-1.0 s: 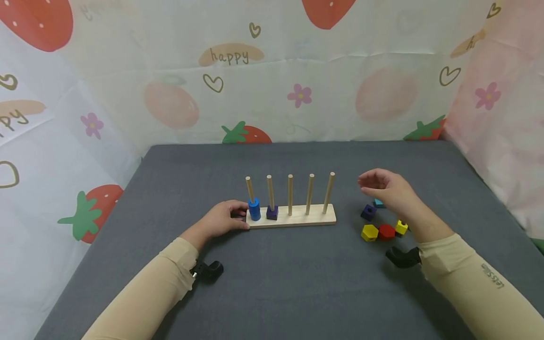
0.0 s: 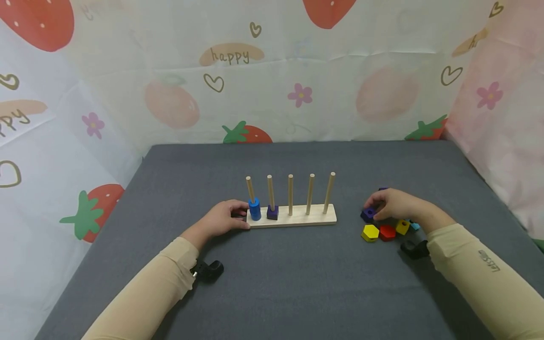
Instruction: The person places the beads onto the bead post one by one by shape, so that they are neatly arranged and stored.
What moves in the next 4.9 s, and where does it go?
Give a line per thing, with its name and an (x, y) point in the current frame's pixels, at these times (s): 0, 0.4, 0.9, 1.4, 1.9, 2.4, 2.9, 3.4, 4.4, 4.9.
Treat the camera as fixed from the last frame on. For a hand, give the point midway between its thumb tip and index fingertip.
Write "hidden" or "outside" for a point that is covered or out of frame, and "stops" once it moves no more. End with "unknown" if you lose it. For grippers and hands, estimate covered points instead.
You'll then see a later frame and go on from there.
purple square bead: (368, 214) (367, 214) (363, 198) (355, 167) (319, 155) (284, 165) (270, 170) (270, 177) (271, 197) (272, 205)
right hand: (359, 211) (358, 210) (354, 196) (346, 168) (314, 157) (280, 165) (267, 170) (266, 176) (271, 194) (272, 201)

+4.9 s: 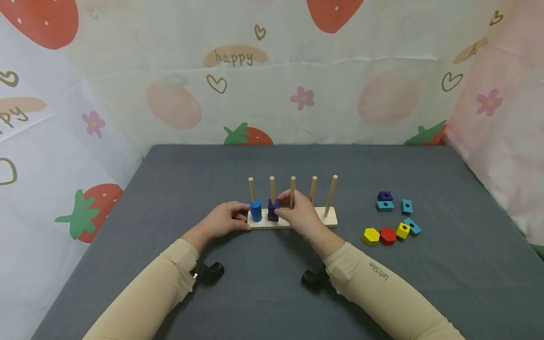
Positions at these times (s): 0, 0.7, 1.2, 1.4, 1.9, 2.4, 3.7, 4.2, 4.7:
right hand: (273, 203) (273, 200) (274, 180) (275, 174) (286, 165) (334, 150) (370, 182) (372, 192) (373, 195)

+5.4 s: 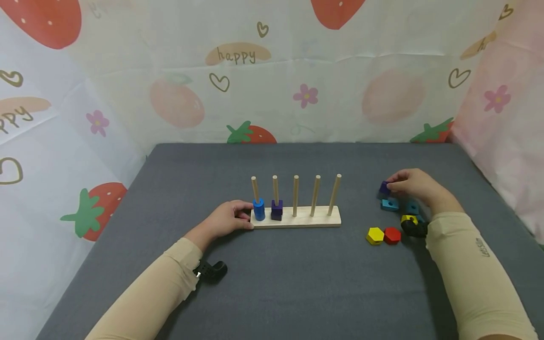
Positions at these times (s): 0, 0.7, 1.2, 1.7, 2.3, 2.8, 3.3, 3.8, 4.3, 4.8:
purple square bead: (385, 189) (366, 161) (339, 152) (309, 155) (283, 167) (276, 173) (275, 182) (275, 190) (276, 196) (277, 200)
right hand: (375, 184) (357, 158) (332, 152) (303, 157) (280, 168) (273, 173) (272, 180) (277, 181) (275, 191) (277, 195)

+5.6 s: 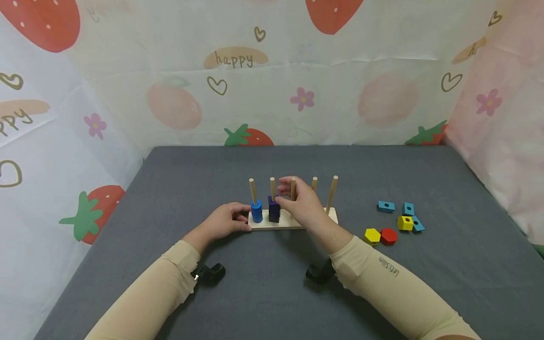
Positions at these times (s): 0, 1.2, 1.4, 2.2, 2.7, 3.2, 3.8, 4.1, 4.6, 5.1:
teal rectangular bead: (417, 224) (417, 224) (417, 224) (417, 224) (417, 224) (416, 223) (416, 222) (418, 221) (420, 200) (392, 176)
right hand: (274, 188) (314, 155) (337, 151) (396, 184) (404, 208) (401, 218) (401, 221) (403, 219) (403, 198) (379, 176)

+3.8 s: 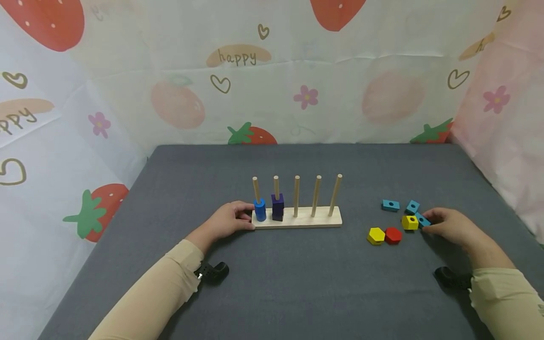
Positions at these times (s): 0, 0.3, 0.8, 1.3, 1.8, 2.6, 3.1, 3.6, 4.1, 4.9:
teal rectangular bead: (422, 221) (425, 220) (426, 199) (398, 175) (361, 158) (309, 165) (297, 172) (298, 177) (298, 183) (297, 199)
right hand: (406, 221) (408, 219) (408, 197) (384, 175) (349, 160) (303, 168) (292, 175) (293, 177) (297, 178) (295, 196)

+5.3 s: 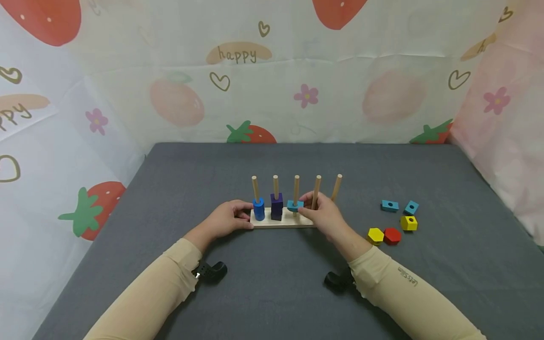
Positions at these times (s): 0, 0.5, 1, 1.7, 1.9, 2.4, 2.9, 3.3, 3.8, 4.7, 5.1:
right hand: (294, 202) (294, 206) (294, 205) (295, 179) (297, 171) (315, 156) (358, 152) (374, 173) (373, 193) (378, 208) (377, 206)

